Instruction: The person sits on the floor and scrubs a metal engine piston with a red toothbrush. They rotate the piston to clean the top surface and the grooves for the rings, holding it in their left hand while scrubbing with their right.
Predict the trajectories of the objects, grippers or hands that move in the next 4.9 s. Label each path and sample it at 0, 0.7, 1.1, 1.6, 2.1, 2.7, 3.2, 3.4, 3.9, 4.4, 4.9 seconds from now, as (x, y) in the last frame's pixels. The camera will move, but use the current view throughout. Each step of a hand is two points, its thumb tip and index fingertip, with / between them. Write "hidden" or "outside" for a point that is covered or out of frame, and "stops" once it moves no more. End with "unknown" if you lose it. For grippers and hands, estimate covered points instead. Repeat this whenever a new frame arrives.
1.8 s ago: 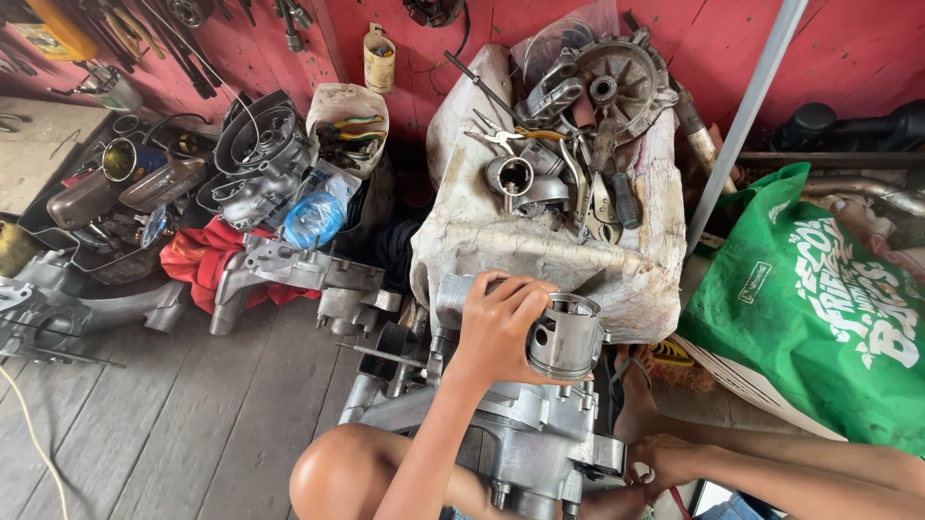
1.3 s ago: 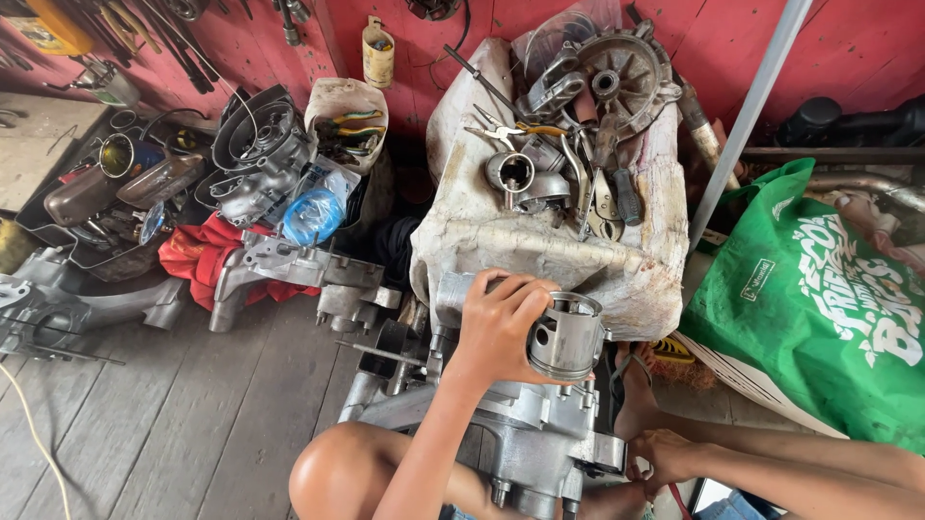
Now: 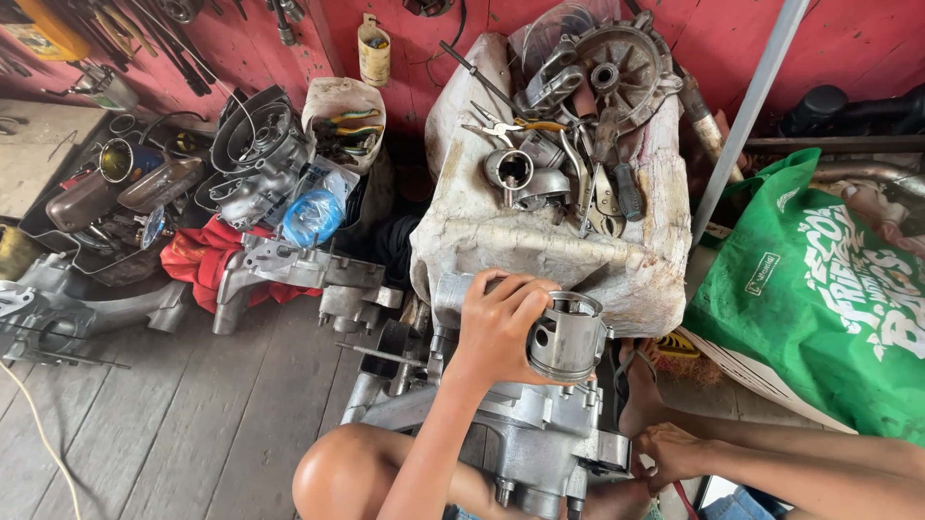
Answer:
metal engine piston: (567, 337) (569, 336) (569, 336) (567, 337) (567, 339) (564, 346) (555, 331) (555, 329) (549, 340) stops
red toothbrush: (684, 500) (684, 500) (684, 500) (684, 500) (653, 461) (697, 396) (625, 344) (603, 349) (588, 312) (603, 298) (607, 306)
left hand: (592, 360)/(547, 310) (596, 364)/(550, 309) (593, 359)/(551, 308) (593, 359)/(550, 310) (596, 362)/(550, 311) (592, 370)/(546, 320) (583, 362)/(532, 310) (580, 361)/(538, 308) (571, 374)/(538, 310) (575, 375)/(532, 321) (571, 365)/(533, 315)
right hand: (654, 491)/(648, 479) (653, 493)/(645, 480) (653, 489)/(645, 474) (653, 488)/(648, 473) (642, 442)/(652, 435) (688, 392)/(679, 373) (656, 347)/(645, 324) (633, 343)/(621, 333) (627, 322)/(629, 315) (641, 322)/(641, 313) (646, 334)/(646, 327)

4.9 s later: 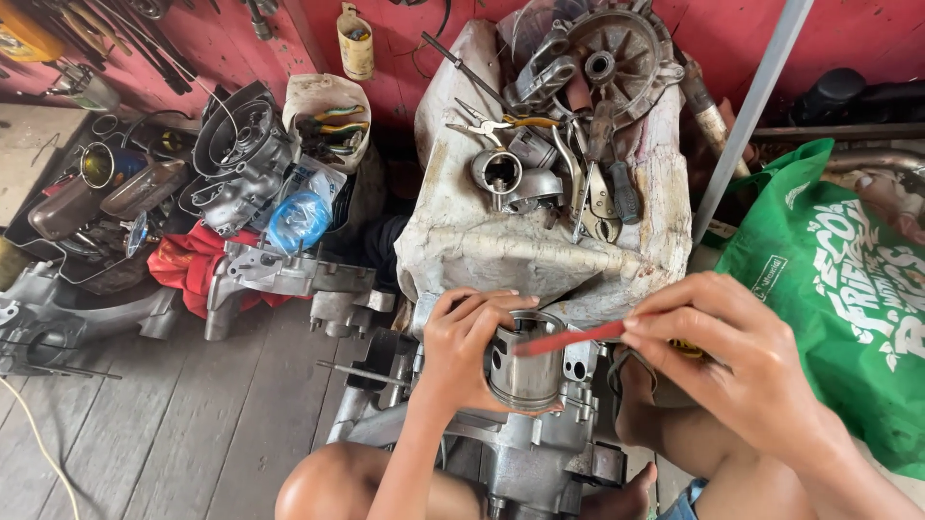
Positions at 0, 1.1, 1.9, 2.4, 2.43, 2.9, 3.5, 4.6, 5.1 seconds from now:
red toothbrush: (581, 337) (589, 319) (601, 295) (578, 370) (572, 384) (574, 370) (598, 286) (543, 322) (571, 380)
left hand: (554, 384)/(511, 334) (561, 387)/(510, 335) (561, 386)/(507, 337) (557, 390)/(509, 335) (552, 391)/(507, 336) (551, 380)/(503, 338) (556, 383)/(507, 330) (549, 389)/(521, 306) (542, 385)/(502, 333)
right hand: (631, 357)/(630, 350) (642, 337)/(644, 331) (650, 305)/(661, 304) (631, 352)/(629, 342) (623, 366)/(617, 357) (621, 362)/(618, 355) (620, 300)/(612, 279) (557, 329)/(545, 328) (603, 351)/(589, 340)

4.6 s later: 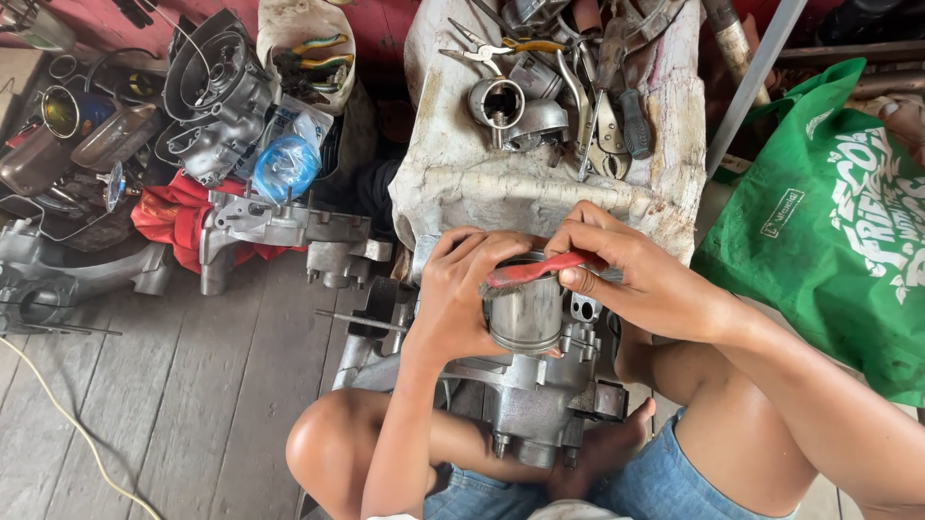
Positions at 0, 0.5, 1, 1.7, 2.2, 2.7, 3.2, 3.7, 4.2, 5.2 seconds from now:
red toothbrush: (549, 267) (580, 328) (567, 325) (626, 257) (589, 311) (592, 334) (578, 330) (579, 315) (612, 254) (592, 321)
left hand: (555, 337)/(525, 251) (547, 332)/(505, 281) (551, 320)/(506, 281) (560, 323)/(511, 281) (557, 324)/(506, 284) (556, 331)/(506, 279) (557, 329)/(507, 278) (562, 335)/(508, 278) (562, 329)/(508, 280) (464, 304)/(506, 261)
right hand: (564, 275)/(551, 273) (613, 296)/(599, 285) (603, 301)/(593, 285) (652, 244)/(656, 228) (620, 280)/(618, 271) (614, 309)/(623, 293) (602, 299)/(612, 284) (608, 283)/(632, 277) (638, 234)/(669, 232) (617, 297)/(622, 262)

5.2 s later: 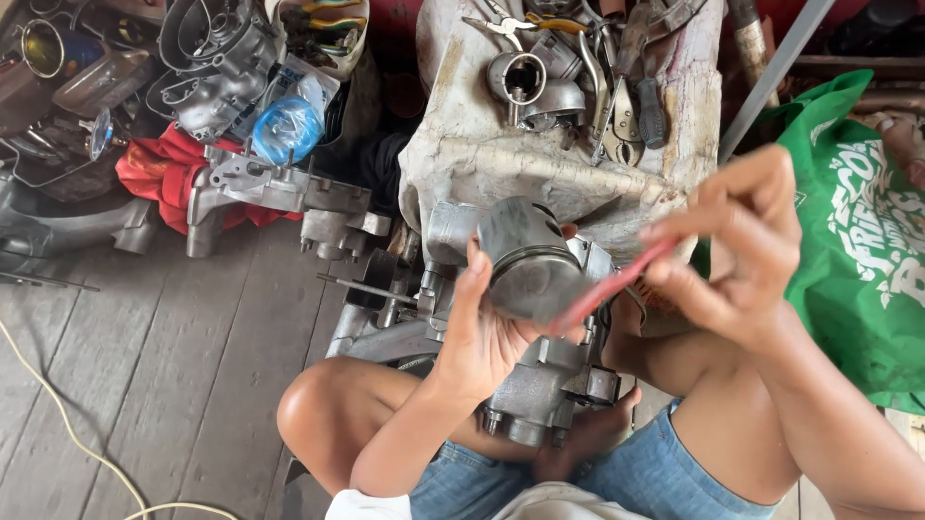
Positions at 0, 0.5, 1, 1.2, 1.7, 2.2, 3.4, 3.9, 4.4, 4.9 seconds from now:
metal engine piston: (529, 260) (537, 262) (527, 253) (527, 253) (518, 255) (522, 251) (513, 248) (505, 247) (499, 245) (493, 244)
red toothbrush: (614, 283) (607, 298) (600, 277) (585, 296) (593, 267) (615, 246) (599, 228) (592, 251) (560, 285) (546, 288)
left hand: (486, 260)/(528, 224) (514, 258)/(500, 230) (517, 270)/(463, 234) (516, 268)/(459, 234) (507, 260)/(514, 242) (509, 256)/(507, 230) (483, 243)/(508, 238) (465, 236)/(532, 233) (451, 226)/(535, 223) (447, 226)/(530, 224)
right hand: (644, 259)/(649, 227) (646, 269)/(663, 245) (624, 270)/(646, 243) (618, 273)/(640, 247) (616, 263)/(639, 232) (628, 254)/(651, 226) (627, 226)/(643, 204) (614, 254)/(624, 233) (588, 268)/(602, 249) (581, 268)/(598, 240)

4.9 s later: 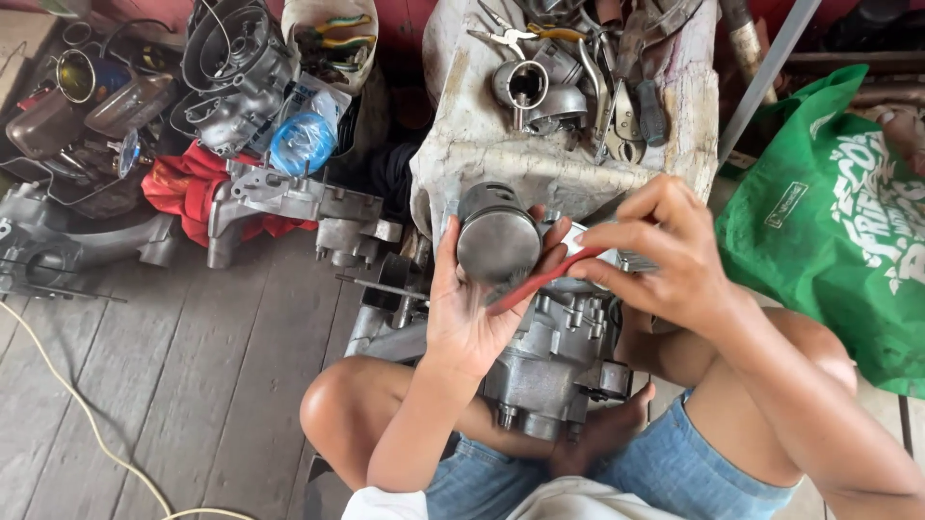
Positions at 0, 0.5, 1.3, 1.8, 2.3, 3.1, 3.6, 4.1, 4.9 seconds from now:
metal engine piston: (497, 234) (514, 237) (520, 244) (515, 240) (525, 252) (536, 259) (538, 253) (530, 246) (535, 258)
red toothbrush: (549, 276) (562, 257) (598, 231) (582, 257) (620, 202) (589, 288) (605, 231) (592, 229) (594, 236)
left hand: (453, 219)/(531, 214) (479, 230)/(525, 213) (505, 246)/(518, 234) (492, 241)/(541, 227) (592, 316)/(495, 208) (586, 313)/(519, 198) (584, 282)/(533, 185) (582, 287)/(524, 194) (577, 316)/(537, 208)
right hand: (582, 256)/(597, 228) (594, 243)/(612, 226) (623, 233)/(643, 217) (621, 236)/(638, 228) (641, 195)/(658, 183) (612, 271)/(616, 252) (629, 234)/(643, 218) (621, 228)/(633, 213) (626, 231)/(642, 211)

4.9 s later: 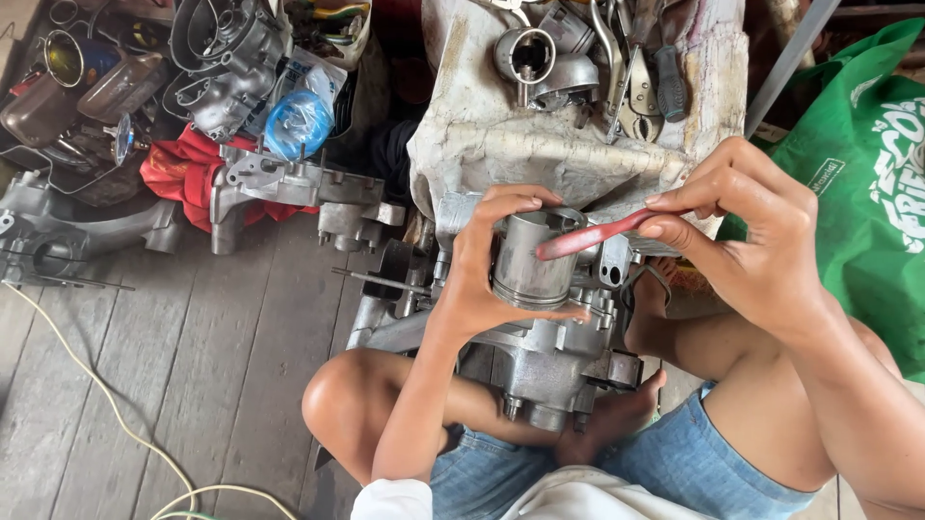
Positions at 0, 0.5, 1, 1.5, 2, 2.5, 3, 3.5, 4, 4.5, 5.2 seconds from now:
metal engine piston: (538, 259) (537, 259) (557, 254) (560, 255) (564, 250) stops
red toothbrush: (604, 231) (625, 206) (583, 291) (627, 220) (587, 292) (622, 216) (592, 278) (619, 207) (595, 265) (619, 223) (619, 221)
left hand: (585, 319)/(538, 205) (586, 296)/(534, 207) (590, 289)/(550, 211) (589, 280)/(559, 211) (596, 279)/(559, 210) (590, 274)/(555, 202) stops
right hand: (640, 224)/(659, 203) (654, 213)/(678, 195) (630, 266)/(644, 255) (664, 222)/(691, 218) (632, 260)/(648, 249) (649, 228)/(664, 204) (624, 260)/(641, 240) (643, 219)/(664, 199) (627, 250)/(634, 233) (647, 232)/(659, 212) (650, 231)/(666, 212)

